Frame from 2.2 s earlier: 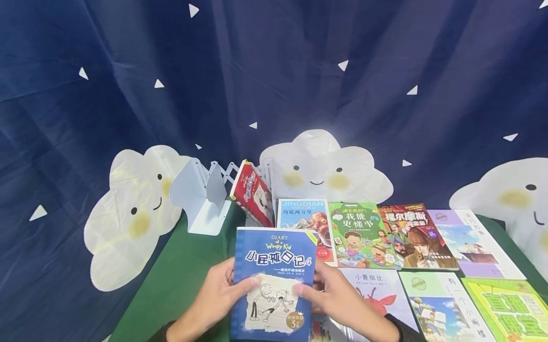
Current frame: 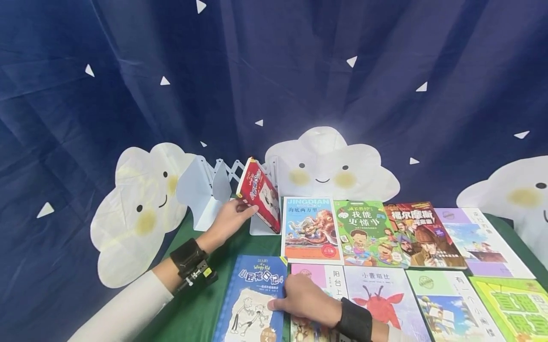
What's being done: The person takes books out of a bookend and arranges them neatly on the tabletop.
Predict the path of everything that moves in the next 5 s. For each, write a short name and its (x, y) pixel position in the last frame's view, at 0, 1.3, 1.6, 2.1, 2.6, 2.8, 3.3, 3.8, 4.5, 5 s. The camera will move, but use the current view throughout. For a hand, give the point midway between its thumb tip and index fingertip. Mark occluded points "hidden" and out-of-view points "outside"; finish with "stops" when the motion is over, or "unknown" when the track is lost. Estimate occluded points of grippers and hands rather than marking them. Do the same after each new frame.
red Diary of a Wimpy Kid book: (260, 195) (260, 195) (258, 196) (252, 200) (243, 206) (244, 214) (257, 240) (262, 263) (252, 281) (230, 276)
left hand: (253, 204) (257, 200) (252, 203) (243, 207) (230, 213) (231, 219) (246, 238) (249, 258) (235, 257) (206, 243)
right hand: (275, 311) (276, 320) (274, 319) (280, 300) (289, 273) (292, 257) (290, 243) (285, 254) (271, 268) (250, 258)

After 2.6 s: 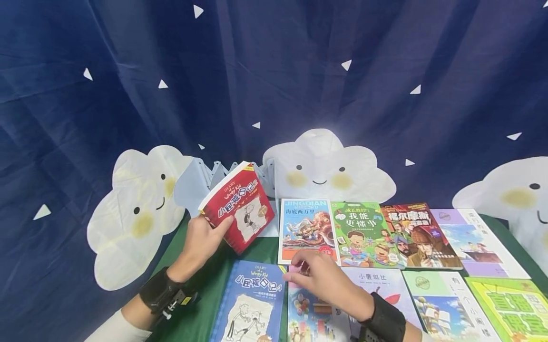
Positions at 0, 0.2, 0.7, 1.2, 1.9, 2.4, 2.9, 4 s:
red Diary of a Wimpy Kid book: (240, 207) (241, 215) (253, 240) (258, 262) (249, 281) (227, 275) (201, 260) (180, 296)
left hand: (228, 214) (228, 221) (242, 239) (246, 259) (232, 258) (203, 244) (152, 253) (147, 262)
right hand: (286, 274) (288, 257) (286, 243) (281, 254) (268, 269) (247, 258) (219, 247) (202, 293)

